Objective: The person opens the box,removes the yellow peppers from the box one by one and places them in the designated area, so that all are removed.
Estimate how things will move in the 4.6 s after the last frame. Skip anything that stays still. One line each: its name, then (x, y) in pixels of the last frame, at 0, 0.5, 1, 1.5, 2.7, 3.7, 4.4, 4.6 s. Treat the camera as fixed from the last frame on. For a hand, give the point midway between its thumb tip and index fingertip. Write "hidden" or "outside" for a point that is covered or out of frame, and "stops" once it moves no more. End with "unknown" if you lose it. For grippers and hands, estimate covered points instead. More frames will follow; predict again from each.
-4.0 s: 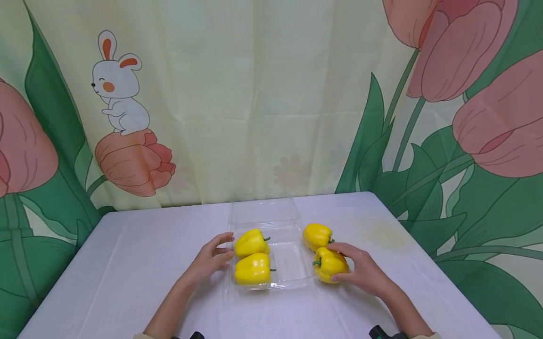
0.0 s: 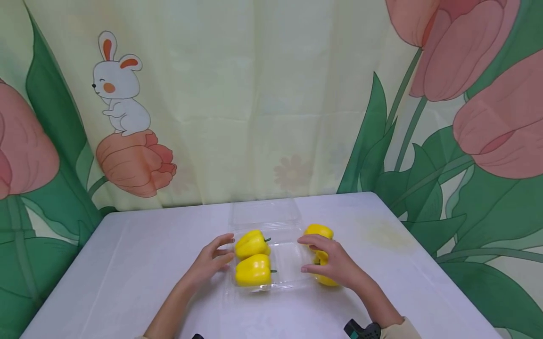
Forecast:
right hand: (301, 255) (294, 255) (290, 256) (285, 258) (274, 263) (267, 266) (263, 268) (262, 269)

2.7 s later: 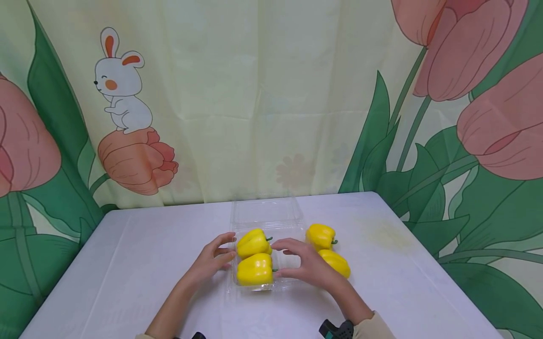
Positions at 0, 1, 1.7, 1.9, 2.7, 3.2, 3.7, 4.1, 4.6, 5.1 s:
yellow bell pepper: (255, 270) (255, 270) (255, 270) (255, 270) (255, 271) (258, 269) (262, 267) (264, 266) (266, 264) (269, 262)
right hand: (275, 263) (268, 265) (265, 268) (264, 268) (264, 268) (267, 266) (271, 264) (274, 261) (277, 259) (280, 257)

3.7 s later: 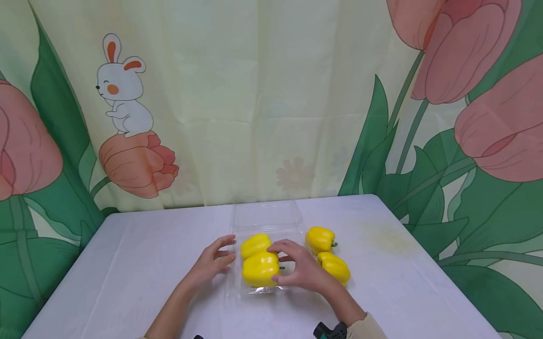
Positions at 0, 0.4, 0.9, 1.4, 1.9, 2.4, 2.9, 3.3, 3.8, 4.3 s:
yellow bell pepper: (261, 269) (263, 268) (266, 266) (269, 264) (270, 261) (273, 260) (276, 259) (278, 259) (281, 257) (283, 257)
right hand: (271, 266) (274, 263) (277, 261) (279, 259) (281, 257) (283, 256) (287, 255) (289, 255) (292, 254) (294, 253)

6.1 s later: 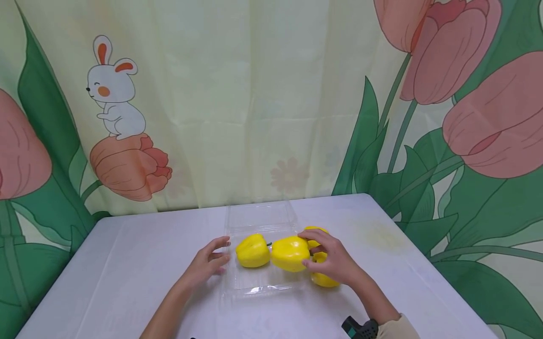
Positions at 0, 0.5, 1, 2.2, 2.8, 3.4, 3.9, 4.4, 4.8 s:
yellow bell pepper: (290, 254) (295, 253) (301, 251) (312, 248) (318, 246) (324, 245) (329, 244) (333, 246) (340, 247)
right hand: (302, 251) (307, 250) (314, 247) (325, 243) (331, 242) (338, 240) (344, 240) (347, 242) (353, 243)

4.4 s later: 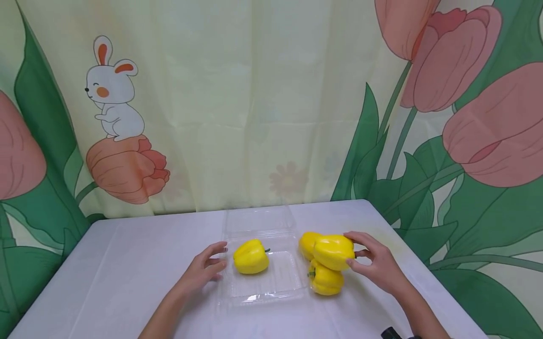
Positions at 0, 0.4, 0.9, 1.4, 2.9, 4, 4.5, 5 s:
yellow bell pepper: (333, 252) (340, 253) (344, 254) (347, 255) (356, 263) (354, 269) stops
right hand: (347, 248) (353, 249) (357, 250) (362, 251) (370, 259) (366, 264) (368, 261) (369, 257)

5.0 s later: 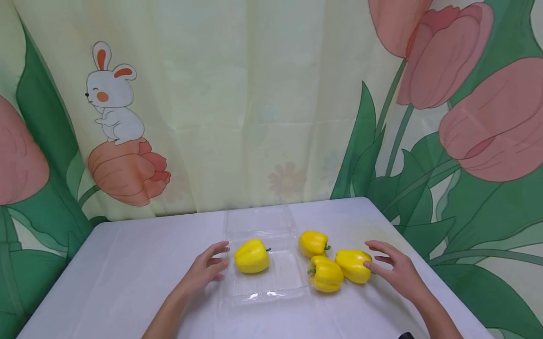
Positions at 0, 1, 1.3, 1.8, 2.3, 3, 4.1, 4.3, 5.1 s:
right hand: (368, 253) (349, 247) (341, 245) (332, 243) (326, 244) (318, 243) (307, 242) (305, 242) (298, 243)

